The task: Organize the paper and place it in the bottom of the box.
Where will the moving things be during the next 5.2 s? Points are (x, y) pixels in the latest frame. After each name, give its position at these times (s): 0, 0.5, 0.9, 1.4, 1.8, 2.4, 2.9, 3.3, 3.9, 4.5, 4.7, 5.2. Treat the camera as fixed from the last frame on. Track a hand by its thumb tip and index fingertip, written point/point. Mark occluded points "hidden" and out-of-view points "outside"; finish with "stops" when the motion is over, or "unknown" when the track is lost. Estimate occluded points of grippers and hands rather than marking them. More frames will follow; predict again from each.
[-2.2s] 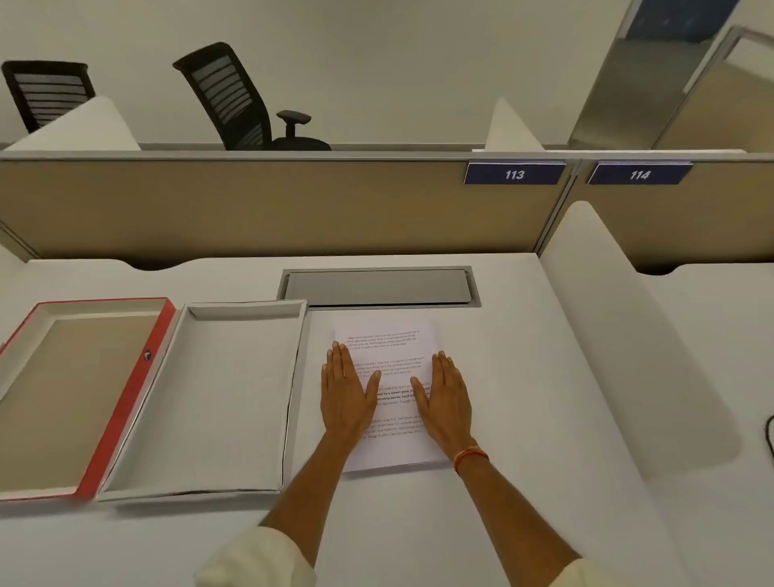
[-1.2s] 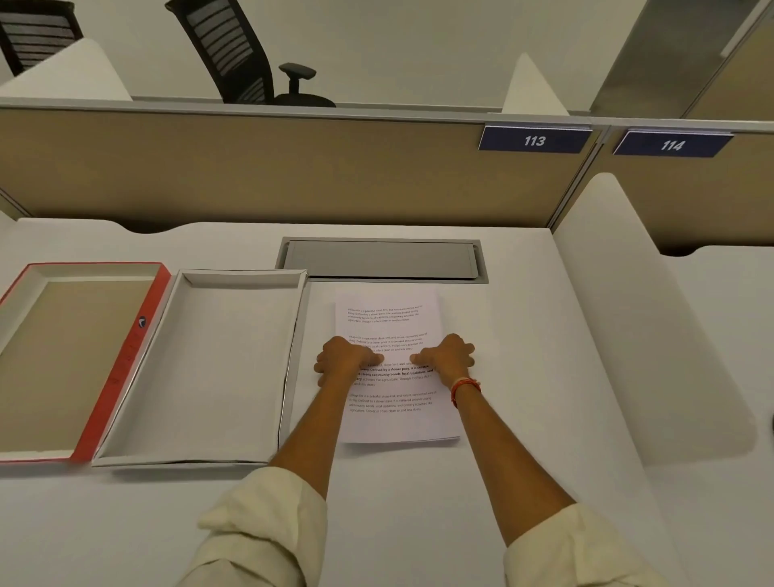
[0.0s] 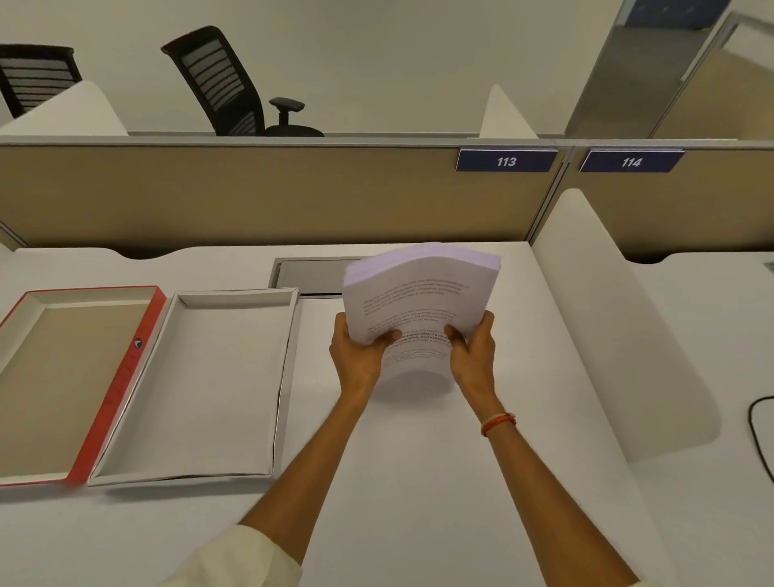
stack of printed white paper: (420, 324) (424, 335) (422, 335) (418, 325) (413, 344) (332, 357) (221, 369) (191, 367) (202, 372) (209, 374) stops
left hand: (397, 325)/(364, 309) (401, 341)/(368, 316) (397, 346)/(365, 317) (398, 332)/(373, 313) (393, 332)/(363, 321) (316, 342)/(295, 328) (202, 361)/(191, 347) (170, 362)/(167, 344) (176, 364)/(173, 348) (182, 370)/(176, 351) (183, 372)/(176, 354) (184, 372)/(167, 352)
right hand: (448, 328)/(465, 312) (445, 347)/(470, 321) (438, 349)/(473, 320) (434, 328)/(466, 313) (426, 335)/(458, 325) (349, 345)/(383, 336) (239, 356)/(273, 347) (220, 354)/(248, 342) (238, 358)/(257, 352) (248, 361)/(266, 353) (248, 366)/(267, 355) (243, 377)/(265, 355)

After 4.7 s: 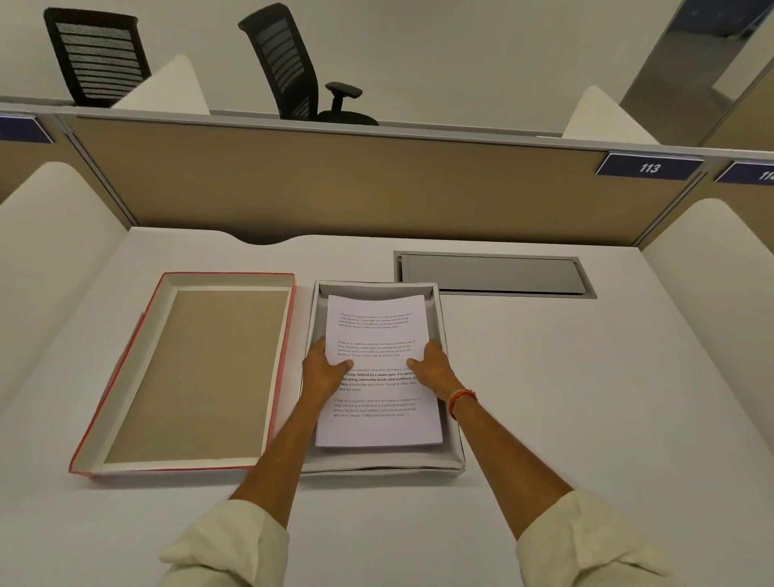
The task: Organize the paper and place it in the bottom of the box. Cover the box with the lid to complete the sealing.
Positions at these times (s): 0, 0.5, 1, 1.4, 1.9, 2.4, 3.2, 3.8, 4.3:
left hand: (353, 363)/(337, 345) (354, 364)/(327, 342) (357, 366)/(334, 352) (357, 353)/(334, 339) (397, 410)/(388, 400) (396, 437)/(388, 419) (394, 437)/(387, 418) (240, 353)/(236, 335) (118, 414)/(94, 389)
right hand: (410, 360)/(422, 350) (406, 371)/(422, 349) (406, 370)/(423, 355) (405, 357)/(418, 342) (394, 304)/(394, 288) (389, 296)/(379, 300) (392, 295)/(377, 297) (319, 331)/(328, 306) (257, 396)/(269, 364)

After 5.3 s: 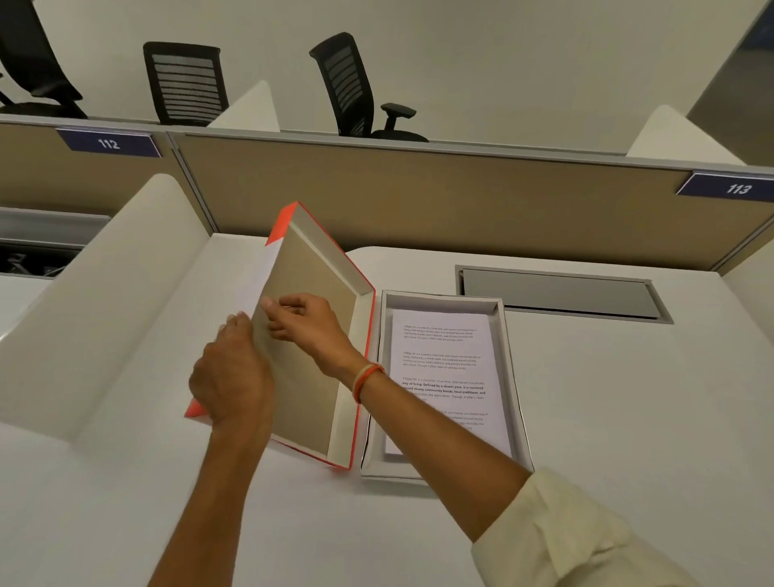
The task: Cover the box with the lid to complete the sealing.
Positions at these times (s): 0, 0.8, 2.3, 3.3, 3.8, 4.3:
red and gold box lid: (298, 347) (397, 343) (446, 381) (449, 382) stops
left hand: (237, 338)/(231, 326) (332, 348)/(346, 358) (387, 368)/(372, 348) (428, 369)/(404, 338) (426, 370)/(404, 340) (442, 365)/(419, 332)
right hand: (265, 301)/(280, 302) (454, 312)/(443, 301) (519, 384)/(515, 384) (482, 374)/(498, 345) (480, 377)/(498, 346) (501, 368)/(518, 339)

